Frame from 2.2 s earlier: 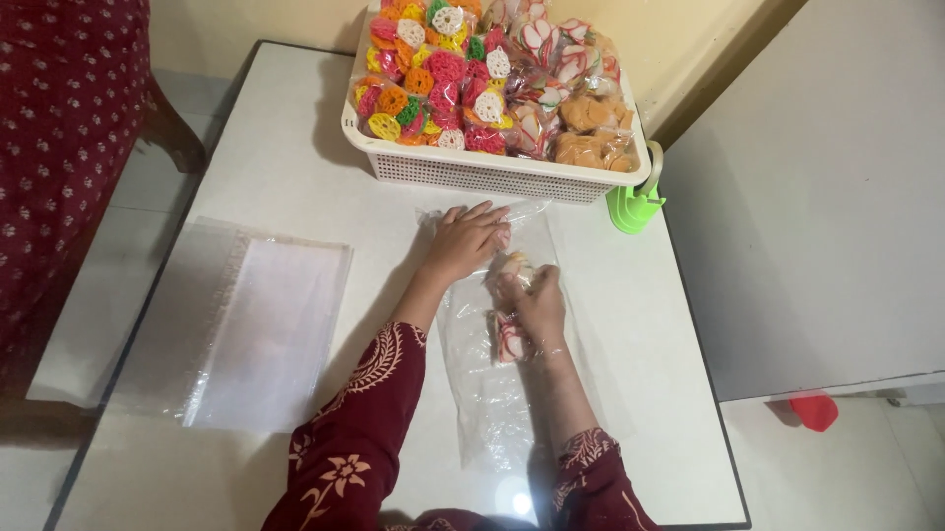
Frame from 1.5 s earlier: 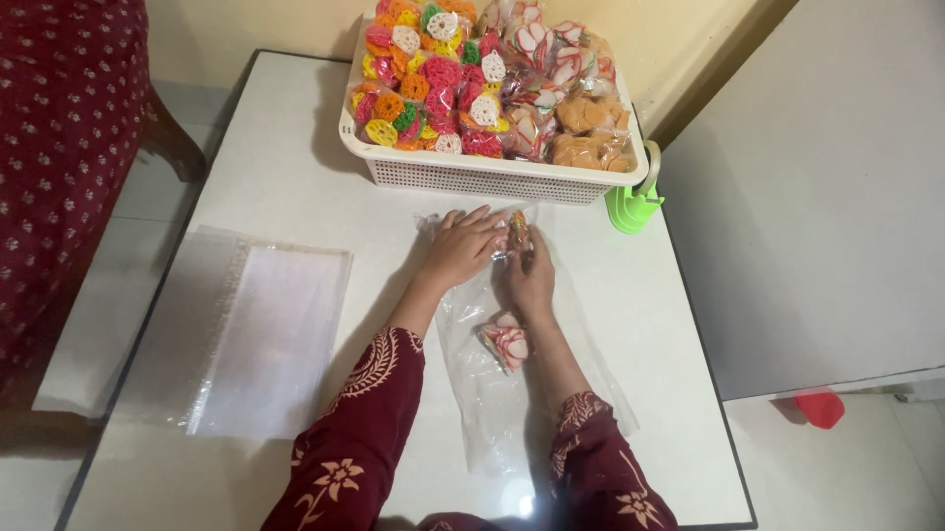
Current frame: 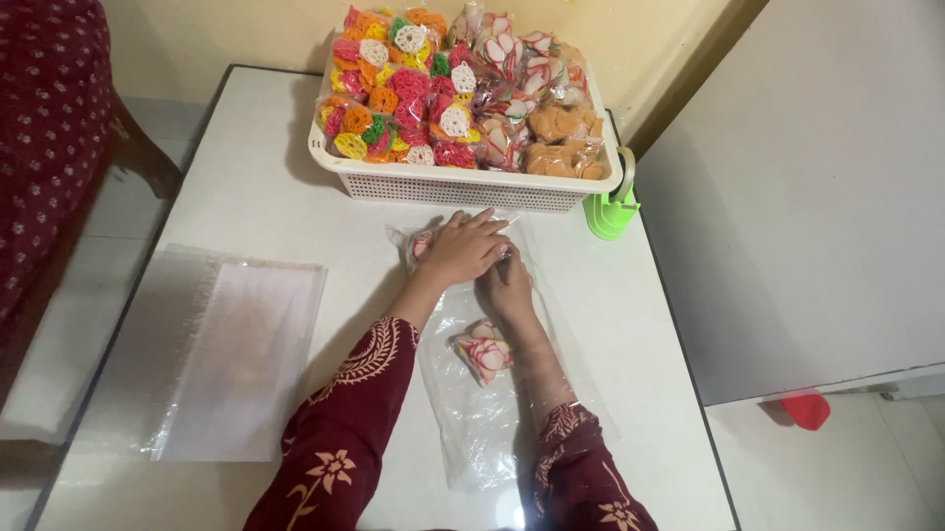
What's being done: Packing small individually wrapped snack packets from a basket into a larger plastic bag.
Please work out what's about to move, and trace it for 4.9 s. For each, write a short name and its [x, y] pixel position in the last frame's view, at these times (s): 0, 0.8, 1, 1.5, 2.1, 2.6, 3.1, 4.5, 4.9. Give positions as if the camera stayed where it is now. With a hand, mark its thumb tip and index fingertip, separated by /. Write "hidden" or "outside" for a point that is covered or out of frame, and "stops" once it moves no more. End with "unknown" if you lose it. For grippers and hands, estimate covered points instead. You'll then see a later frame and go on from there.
red-white wrapped cracker packet: [483, 351] [483, 351] [483, 351] [484, 348] [527, 281] [521, 252] [514, 245] [517, 230] [517, 230]
left hand: [507, 245]/[509, 245] [501, 236]/[508, 232] [500, 237]/[506, 232] [502, 234]/[505, 234] [503, 237]/[508, 236] [502, 236]/[508, 235] [501, 241]/[507, 236] [436, 252]/[428, 222] [437, 254]/[430, 222]
right hand: [481, 261]/[500, 238] [481, 252]/[492, 249] [482, 261]/[499, 246] [472, 361]/[482, 320] [487, 278]/[516, 264] [511, 272]/[536, 252] [492, 283]/[527, 245] [450, 286]/[448, 268] [444, 287]/[442, 275]

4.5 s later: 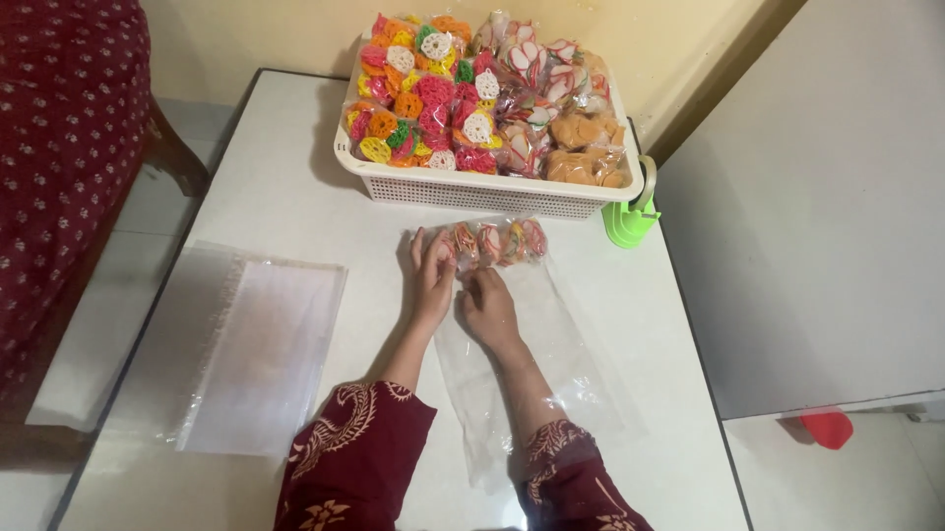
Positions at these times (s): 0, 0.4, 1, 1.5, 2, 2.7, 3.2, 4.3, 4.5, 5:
large clear plastic bag: [524, 351] [525, 354] [524, 352] [524, 353] [525, 353] [521, 355] [522, 351] [472, 328] [477, 314] [490, 309]
red-white wrapped cracker packet: [533, 239] [533, 239] [533, 239] [533, 239] [529, 236] [526, 241] [524, 240] [405, 240] stops
left hand: [451, 259]/[445, 230] [452, 261]/[446, 229] [450, 264]/[447, 234] [449, 262]/[447, 234] [450, 263]/[449, 235] [474, 231]/[482, 216] [513, 264]/[532, 254] [420, 273]/[426, 252] [422, 271]/[426, 248] [448, 262]/[456, 236]
right hand: [464, 293]/[463, 275] [459, 294]/[457, 282] [491, 279]/[503, 269] [492, 279]/[511, 262] [495, 280]/[537, 251] [468, 263]/[530, 245] [480, 251]/[537, 235] [403, 322]/[406, 248] [445, 339]/[448, 289] [512, 340]/[520, 281]

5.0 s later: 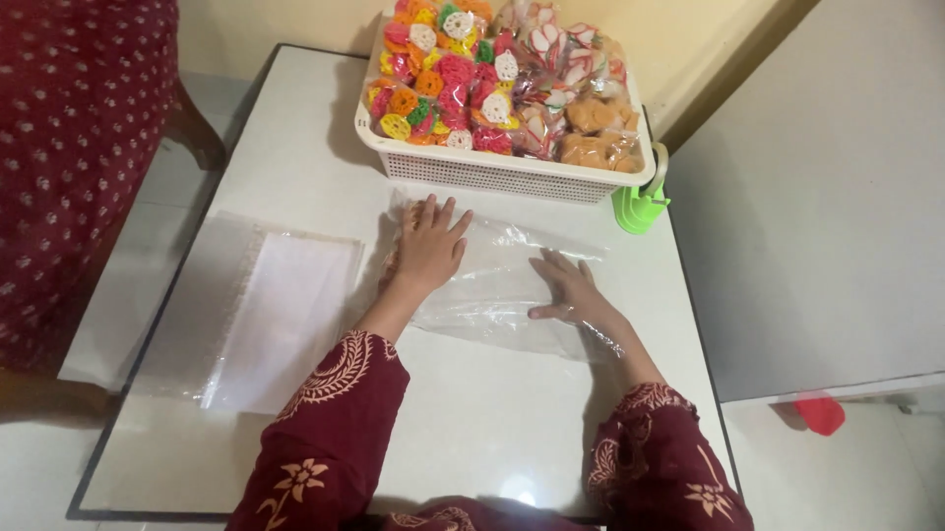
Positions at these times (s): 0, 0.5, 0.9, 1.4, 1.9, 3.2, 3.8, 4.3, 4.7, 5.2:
large clear plastic bag: [502, 288] [496, 279] [490, 271] [494, 267] [494, 268] [492, 267] [492, 267] [492, 273] stops
red-white wrapped cracker packet: hidden hidden hidden hidden [538, 137] [542, 124] [542, 123] [613, 185] [650, 280] [588, 295]
left hand: [463, 240]/[471, 216] [529, 286]/[530, 246] [515, 259]/[520, 249] [517, 248]/[521, 243] [519, 249]/[522, 243] [545, 175]/[539, 141] [560, 181]/[546, 139] [589, 270]/[596, 242] [588, 309]/[582, 277] [583, 325]/[579, 279]
right hand: [523, 318]/[532, 261] [563, 306]/[568, 271] [583, 272]/[584, 247] [588, 286]/[583, 275] [640, 258]/[580, 281] [542, 143]/[550, 137] [547, 137]/[559, 134] [625, 187]/[630, 186] [662, 282]/[665, 287] [600, 294]/[611, 306]

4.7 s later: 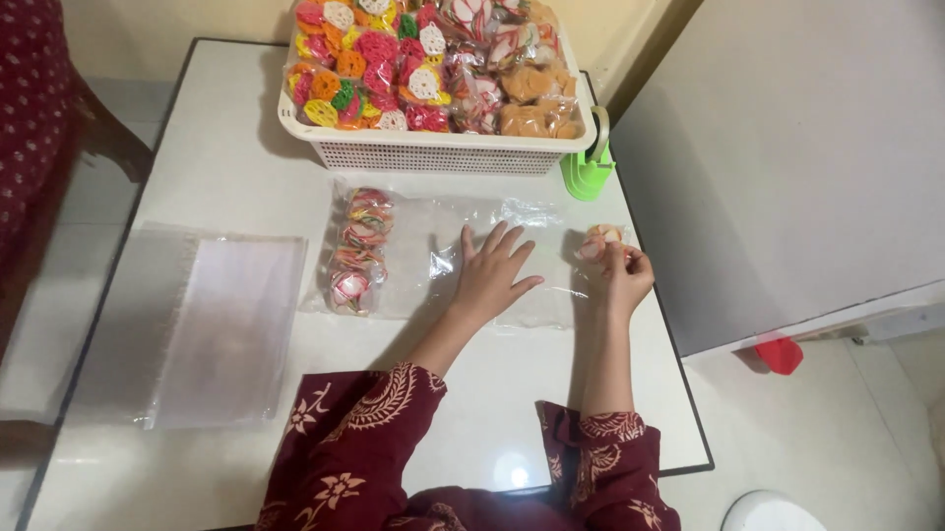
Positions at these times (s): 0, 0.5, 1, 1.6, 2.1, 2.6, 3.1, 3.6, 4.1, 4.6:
red-white wrapped cracker packet: [600, 243] [541, 265] [516, 262] [484, 259] [484, 259] [484, 259] [492, 251] [493, 253] [493, 244] [441, 226]
red-white-green wrapped cracker packet: [477, 103] [477, 103] [477, 103] [477, 91] [467, 83] [533, 142] [580, 270] [578, 306] [538, 278] [503, 266]
left hand: [538, 279]/[531, 246] [535, 295]/[527, 249] [535, 284]/[527, 246] [473, 127]/[462, 90] [475, 106]/[467, 80] [532, 204]/[537, 171] [515, 314]/[515, 248] [507, 307]/[507, 247] [509, 316]/[514, 250] [506, 310]/[517, 254]
right hand: [614, 244]/[618, 249] [554, 263]/[567, 274] [589, 263]/[582, 246] [491, 123]/[500, 108] [463, 102]/[471, 96] [557, 151]/[555, 149] [601, 267]/[596, 272] [590, 291]/[583, 297] [557, 267]/[557, 270] [510, 261]/[511, 261]

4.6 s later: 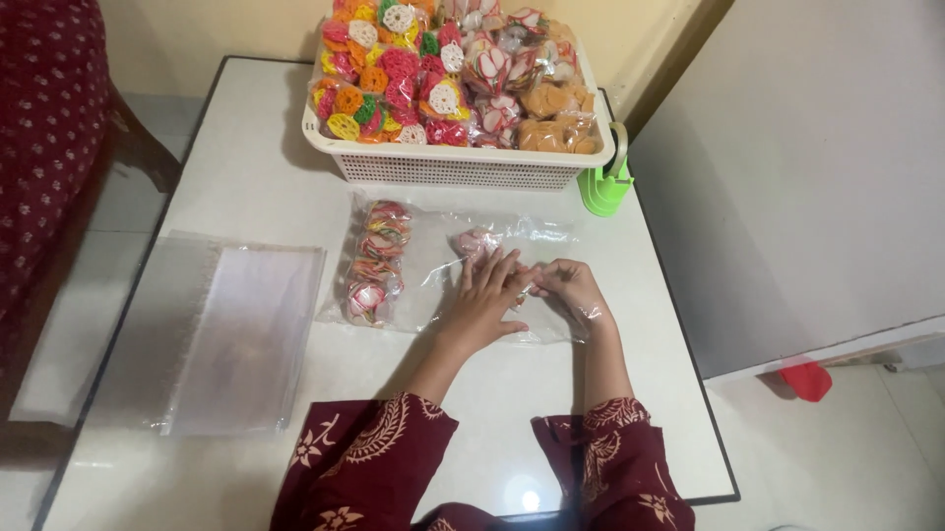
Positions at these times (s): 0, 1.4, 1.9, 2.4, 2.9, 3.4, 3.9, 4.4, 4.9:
red-white-green wrapped cracker packet: [523, 283] [465, 290] stops
red-white wrapped cracker packet: hidden [539, 69] [539, 67] [543, 69] [627, 201] [578, 284] [509, 278] [504, 275] [499, 272]
left hand: [525, 328]/[537, 272] [541, 236]/[540, 199] [529, 101]/[526, 82] [549, 105]/[544, 78] [583, 278]/[593, 233] [541, 351]/[550, 284] [540, 339]/[550, 286] [532, 287]/[533, 253] [498, 103]/[487, 91]
right hand: [529, 279]/[531, 279] [589, 192]/[591, 183] [535, 78]/[554, 77] [546, 85]/[560, 82] [633, 205]/[646, 206] [583, 273]/[594, 282] [552, 281]/[547, 277] [620, 264]/[619, 253] [542, 130]/[545, 111]

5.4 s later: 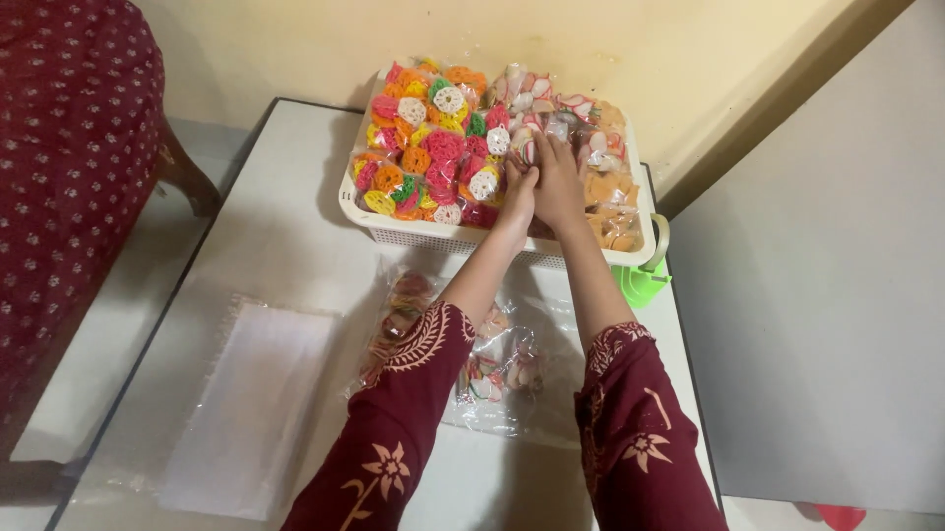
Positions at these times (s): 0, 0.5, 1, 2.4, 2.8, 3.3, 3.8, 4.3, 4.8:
red-white wrapped cracker packet: [526, 145] [588, 183] [651, 356] [508, 317] stops
red-white wrapped cracker packet: [602, 148] [602, 148] [602, 148] [602, 148] [602, 148] [602, 148] [598, 151] [626, 198] [648, 356]
left hand: [541, 166]/[511, 159] [595, 220]/[572, 183] [601, 438]/[606, 380] [572, 450]/[580, 394] [577, 379]/[579, 343] [592, 196]/[588, 173] [604, 176]/[595, 157] [632, 247]/[627, 218] [576, 446]/[583, 386]
right hand: [523, 176]/[538, 129] [570, 207]/[606, 175] [635, 362]/[658, 348] [573, 390]/[557, 373] [641, 346]/[637, 337] [630, 196]/[633, 183] [609, 160]/[613, 155] [645, 207]/[641, 206] [648, 355]/[666, 352]

